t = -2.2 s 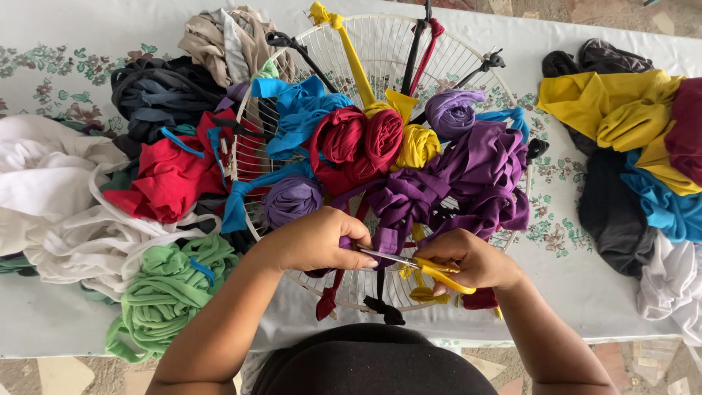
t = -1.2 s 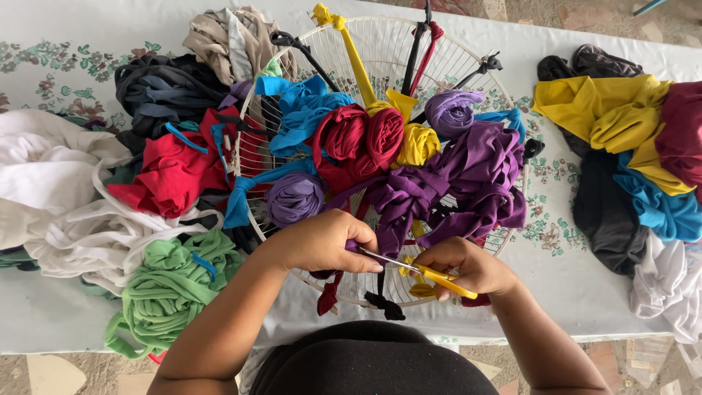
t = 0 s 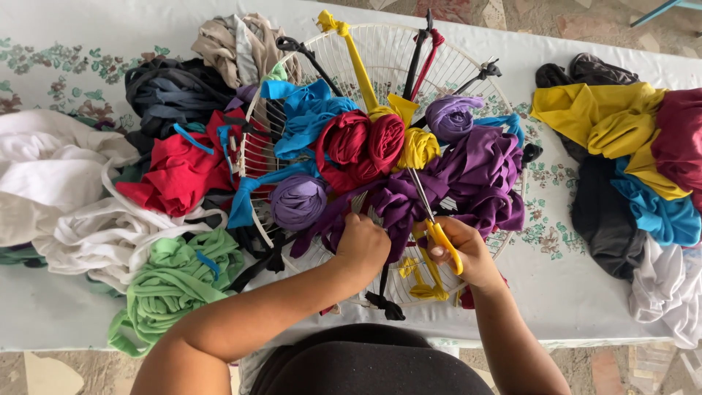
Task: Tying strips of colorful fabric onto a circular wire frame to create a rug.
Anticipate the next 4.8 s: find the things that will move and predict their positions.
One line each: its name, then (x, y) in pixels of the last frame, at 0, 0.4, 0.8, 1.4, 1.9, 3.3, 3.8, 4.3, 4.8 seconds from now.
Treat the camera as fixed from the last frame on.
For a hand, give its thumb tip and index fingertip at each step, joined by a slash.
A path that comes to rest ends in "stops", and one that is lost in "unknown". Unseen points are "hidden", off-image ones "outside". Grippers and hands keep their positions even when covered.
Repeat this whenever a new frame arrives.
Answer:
yellow-handled scissors: (433, 223) (435, 216) (442, 202) (490, 193) (444, 143) (439, 149) stops
dark purple fabric ball: hidden hidden hidden (362, 206) (364, 204) (394, 231) (289, 157) (283, 166) (283, 166)
small purple fabric scrap: (297, 201) (246, 172) (192, 142) stops
left hand: (371, 248)/(370, 246) (305, 196)/(299, 196) (334, 205)/(327, 200) (348, 205)/(361, 164) (353, 207)/(351, 174) (390, 256)/(396, 223) (289, 172)/(273, 143) (382, 245)/(399, 209) (364, 244)/(368, 241)
right hand: (431, 249)/(419, 230) (435, 239)/(421, 223) (443, 223)/(429, 202) (469, 214)/(489, 223) (445, 185)/(448, 171) (399, 242)/(407, 210) (466, 189)/(467, 181) (419, 219)/(429, 205) (443, 215)/(441, 202)

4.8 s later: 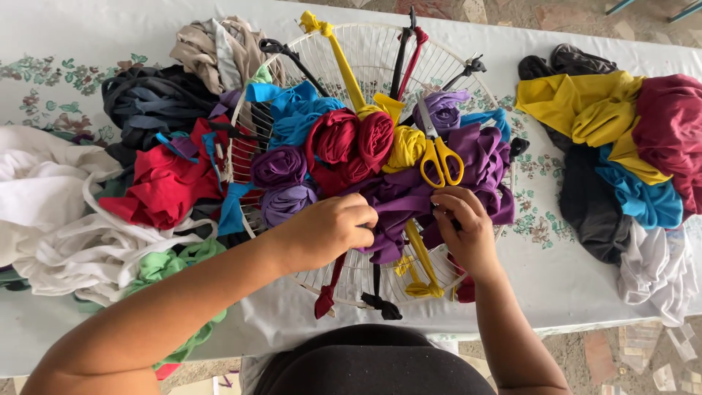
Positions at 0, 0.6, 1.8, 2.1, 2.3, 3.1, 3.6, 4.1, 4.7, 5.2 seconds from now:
yellow-handled scissors: (435, 144) (435, 144) (435, 144) (435, 144) (435, 144) (427, 154) (459, 173) (399, 200) (500, 141) (453, 171)
long dark purple fabric strip: (399, 205) (389, 215) (408, 218) (405, 221) (414, 223) (398, 226) (403, 224) (394, 244) (402, 214) (396, 229)
left hand: (361, 246)/(366, 242) (381, 265)/(375, 258) (405, 247)/(397, 203) (406, 251)/(394, 237) (418, 256)/(405, 234) (374, 231)/(375, 208) (370, 224)/(368, 212) (387, 236)/(383, 202) (361, 229)/(373, 221) (390, 215)/(390, 208)
right hand: (439, 213)/(436, 200) (417, 216)/(407, 197) (426, 213)/(428, 203) (434, 213)/(436, 201) (430, 228)/(432, 216) (427, 182)/(433, 149) (456, 214)/(452, 175) (395, 236)/(393, 192) (459, 173)/(478, 133) (415, 203)/(432, 163)

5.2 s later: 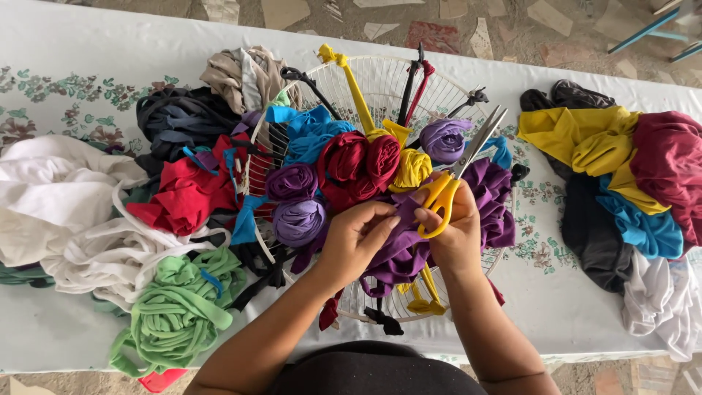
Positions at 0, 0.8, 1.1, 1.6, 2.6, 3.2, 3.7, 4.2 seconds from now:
yellow-handled scissors: (454, 180) (461, 186) (457, 189) (420, 220) (403, 254) (410, 257) (414, 259) (419, 265)
long dark purple fabric strip: (401, 233) (409, 235) (408, 241) (395, 227) (383, 230) (388, 232) (392, 232) (397, 234)
left hand: (396, 223)/(396, 217) (405, 238)/(411, 220) (412, 239)/(415, 228) (384, 222)/(386, 194) (382, 233)/(384, 194) (391, 246)/(396, 202) (391, 251)/(399, 208) (392, 255)/(404, 210)
right hand: (419, 212)/(436, 177) (418, 214)/(444, 184) (419, 217)/(442, 186) (414, 247)/(423, 214) (404, 288)/(400, 252) (413, 296)/(409, 259) (420, 296)/(412, 260) (427, 300)/(418, 262)

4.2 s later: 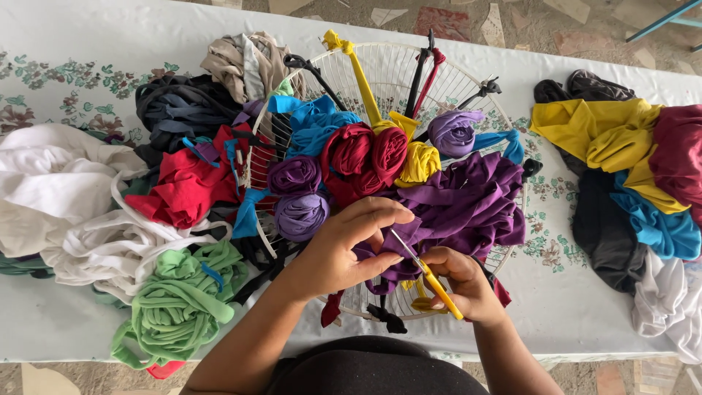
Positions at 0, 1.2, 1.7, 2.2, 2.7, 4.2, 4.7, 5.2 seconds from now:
yellow-handled scissors: (423, 270) (448, 272) (451, 278) (439, 249) (422, 245) (431, 250) stops
long dark purple fabric strip: (401, 239) (408, 253) (413, 259) (404, 227) (401, 211) (417, 217) stops
left hand: (395, 261)/(409, 215) (400, 283)/(425, 240) (397, 294)/(431, 256) (407, 270)/(399, 269) (404, 212)/(404, 201) (419, 223)/(414, 186) stops
right hand: (431, 305)/(422, 264) (469, 304)/(446, 264) (471, 309)/(449, 273) (444, 285)/(431, 252) (422, 283)/(413, 243) (426, 292)/(423, 249) (429, 294)/(429, 249) (435, 293)/(428, 250)

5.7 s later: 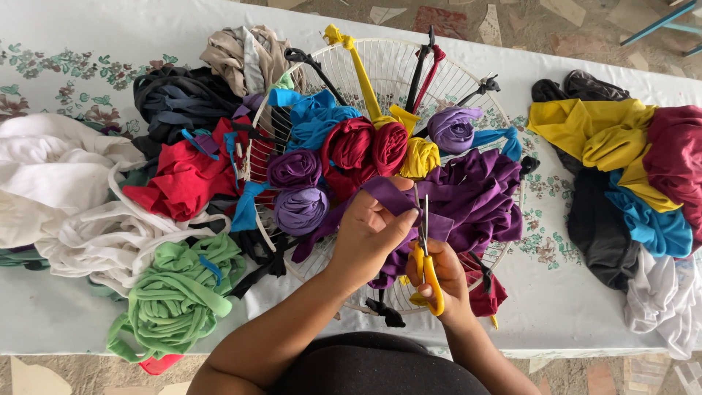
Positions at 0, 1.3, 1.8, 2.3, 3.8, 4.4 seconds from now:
yellow-handled scissors: (423, 249) (412, 237) (416, 258) (460, 237) (409, 244) (409, 244)
long dark purple fabric strip: (412, 215) (408, 218) (386, 226) (376, 183) (379, 161) (384, 197)
short purple fabric offcut: hidden (373, 195) (335, 184) (214, 87) stops
left hand: (411, 218)/(405, 187) (395, 216)/(388, 181) (337, 185)/(335, 177) (348, 183)/(352, 169) (235, 163)/(243, 189) (324, 187)/(320, 185)
right hand: (424, 290)/(418, 246) (426, 266)/(408, 249) (457, 279)/(412, 275) (461, 268)/(446, 230) (528, 166)/(531, 168) (466, 228)/(464, 207)

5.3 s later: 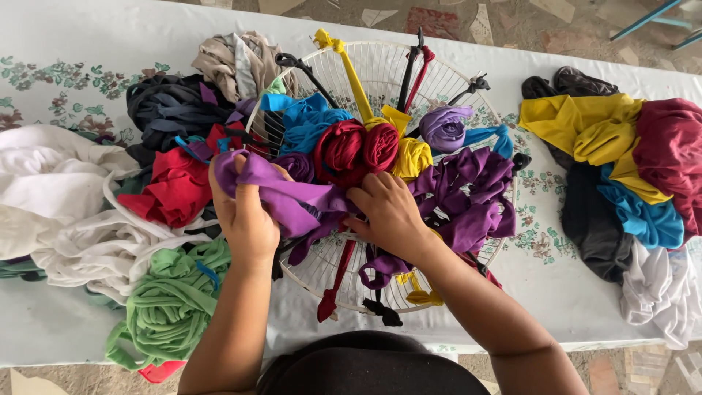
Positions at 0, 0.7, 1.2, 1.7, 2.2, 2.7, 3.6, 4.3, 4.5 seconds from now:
long dark purple fabric strip: (294, 201) (348, 203) (395, 217) (409, 221) (409, 227) (410, 226) (422, 229) (416, 233) (408, 237)
left hand: (246, 165)/(245, 156) (316, 190)/(309, 179) (405, 227)/(378, 205) (401, 228)/(396, 219) (407, 244)/(400, 229) (402, 236)/(399, 229) (415, 239)/(411, 229) (410, 239)/(408, 234) (400, 232)/(403, 238)
right hand: (351, 222)/(349, 196) (392, 205)/(390, 196) (413, 222)/(409, 215) (419, 228)/(424, 216) (416, 231)/(423, 225) (418, 229)/(421, 225) (430, 233)/(435, 223) (417, 242)/(423, 237) (412, 244)/(417, 240)

